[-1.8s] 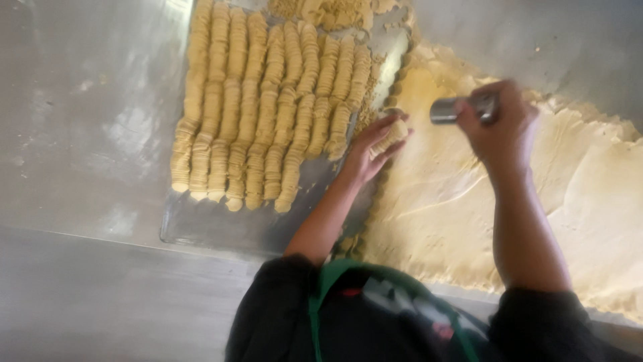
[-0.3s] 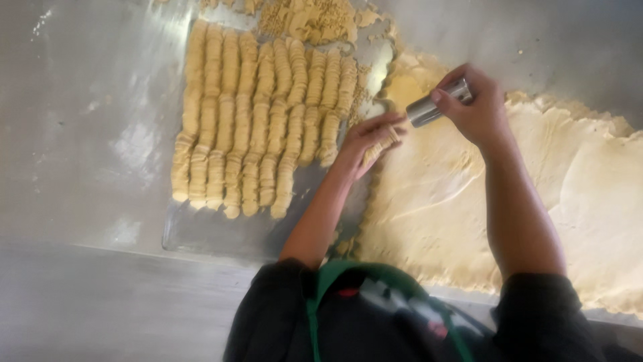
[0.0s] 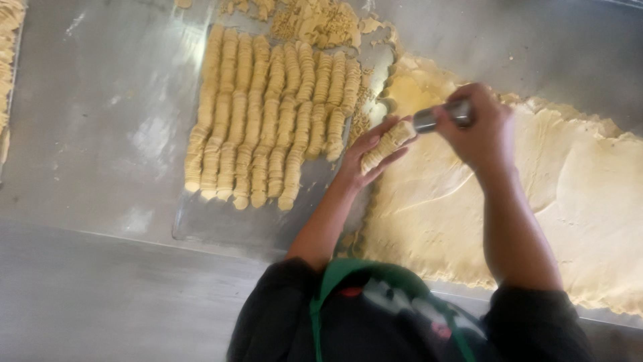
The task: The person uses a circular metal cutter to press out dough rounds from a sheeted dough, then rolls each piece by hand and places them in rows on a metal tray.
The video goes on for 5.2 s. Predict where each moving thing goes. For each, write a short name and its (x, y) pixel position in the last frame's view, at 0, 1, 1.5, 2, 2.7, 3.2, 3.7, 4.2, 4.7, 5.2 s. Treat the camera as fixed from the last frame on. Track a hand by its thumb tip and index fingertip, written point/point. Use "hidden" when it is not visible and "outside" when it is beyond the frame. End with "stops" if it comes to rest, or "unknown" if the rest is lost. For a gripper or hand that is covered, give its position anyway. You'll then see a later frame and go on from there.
cylindrical metal cutter: (441, 117) (424, 99) (402, 92) (389, 102) (412, 101) (400, 86) (391, 96) (412, 88) (405, 80) (399, 71)
stack of dough rounds: (387, 146) (296, 189) stops
stack of dough rounds: hidden hidden hidden hidden (385, 119) (381, 128) (381, 133) (371, 119) (378, 125) (379, 119)
left hand: (376, 138)/(399, 120) (370, 179)/(372, 164) (399, 159)/(401, 149) (379, 119)/(391, 122) (380, 102)/(391, 105) (373, 111)/(388, 114) (383, 118)/(378, 100) (389, 117)/(389, 99) (373, 110)/(382, 103) (381, 110)/(392, 105)
right hand: (439, 110)/(452, 98) (425, 98)/(436, 93) (393, 91)/(408, 82) (387, 109)/(394, 87) (402, 96)/(419, 93) (393, 84)/(408, 78) (388, 103)/(393, 92) (409, 84)/(420, 77) (399, 76)/(417, 71) (398, 68)/(414, 67)

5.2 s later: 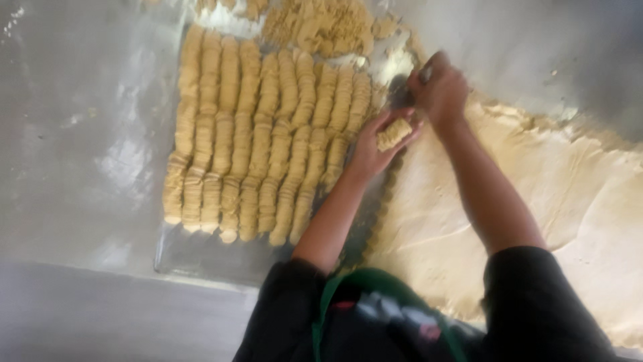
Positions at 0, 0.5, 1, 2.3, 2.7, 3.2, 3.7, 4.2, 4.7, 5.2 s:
cylindrical metal cutter: (412, 82) (405, 92) (436, 106) (395, 199) (424, 226) (405, 226) (393, 79) (413, 134) hidden hidden
stack of dough rounds: (394, 134) (388, 132) (375, 138) (374, 213) (367, 207) (358, 212) (345, 217) (355, 189) (366, 157) (360, 221)
left hand: (395, 125)/(407, 118) (379, 100)/(394, 99) (363, 123)/(380, 123) (381, 215)/(385, 199) (373, 196)/(374, 191) (353, 197)/(368, 191) (338, 197)/(357, 194) (381, 172)/(381, 162) (374, 153)/(377, 145) (360, 214)/(368, 197)
right hand: (411, 79)/(428, 77) (405, 92)/(414, 95) (422, 111)/(436, 106) (388, 200)/(390, 197) (414, 194)/(411, 191) (389, 195)/(387, 190) (399, 86)/(395, 76) (409, 136)/(407, 135) (375, 156)/(380, 151) (375, 210)/(373, 196)

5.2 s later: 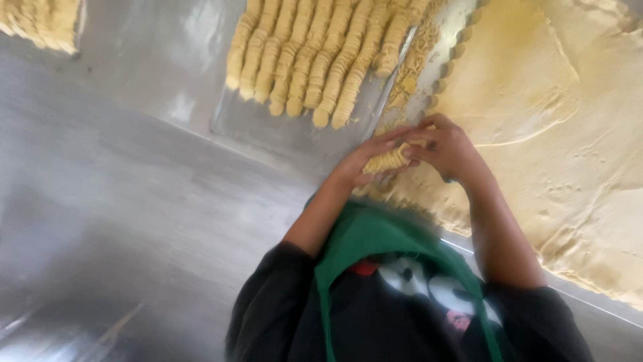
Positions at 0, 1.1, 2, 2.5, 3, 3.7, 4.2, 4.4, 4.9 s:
cylindrical metal cutter: hidden (418, 157) (432, 138) (445, 107) (420, 141) (439, 161) (443, 144) (422, 136) (417, 140)
stack of dough rounds: (387, 160) (363, 159) (409, 164) (392, 136) (399, 130) (346, 72) (370, 83) stops
left hand: (389, 153)/(403, 134) (357, 138)/(376, 138) (414, 142)/(423, 133) (396, 128)/(413, 110) (397, 124)/(407, 106) (376, 88)/(370, 66) (376, 113)/(392, 108) (373, 130)/(386, 126) (381, 137)/(393, 135)
right hand: (406, 152)/(409, 135) (411, 159)/(423, 151) (437, 135)/(434, 141) (435, 109)/(456, 96) (428, 124)/(422, 108) (455, 147)/(440, 136) (439, 148)/(461, 132) (412, 138)/(424, 124) (411, 144)/(421, 133)

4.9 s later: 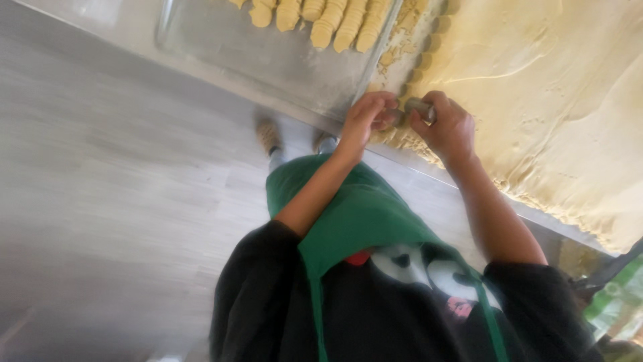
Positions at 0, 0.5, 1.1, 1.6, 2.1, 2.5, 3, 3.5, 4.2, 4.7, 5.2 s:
cylindrical metal cutter: (420, 109) (413, 106) (466, 100) (444, 101) (430, 103) (422, 101) (457, 102) (461, 93) (419, 98) (470, 88) (465, 77)
stack of dough rounds: hidden hidden hidden (382, 100) (390, 130) (396, 124) (404, 115) (391, 114) (393, 132) (400, 121) (400, 111)
left hand: (379, 100)/(390, 97) (392, 127)/(396, 117) (411, 107)/(426, 105) (390, 93)/(394, 85) (396, 112)/(408, 108) (407, 120)/(401, 95) (409, 97)/(420, 93) (396, 98)/(407, 88) (399, 97)/(410, 103) (420, 95)/(426, 93) (410, 96)/(418, 80)
right hand: (412, 112)/(426, 101) (405, 115)/(424, 99) (472, 88)/(466, 90) (442, 101)/(463, 90) (423, 99)/(438, 95) (422, 108)/(433, 88) (460, 99)/(471, 93) (454, 92)/(473, 83) (421, 100)/(430, 74) (475, 79)/(477, 76) (460, 75)/(481, 65)

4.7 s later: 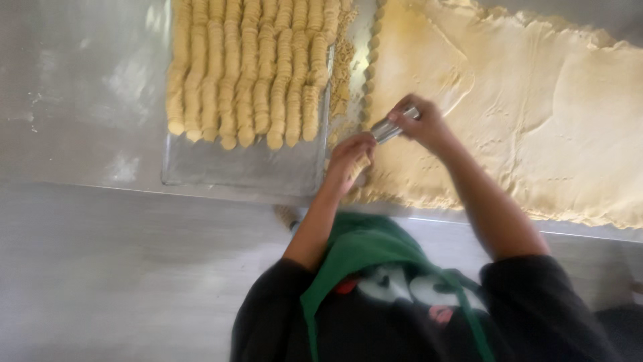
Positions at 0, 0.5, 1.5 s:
cylindrical metal cutter: (394, 125) (381, 119) (388, 129)
left hand: (364, 143)/(371, 139) (351, 146)/(357, 132) (363, 140)/(374, 129)
right hand: (392, 117)/(396, 115) (376, 119)/(389, 107) (393, 122)/(389, 127)

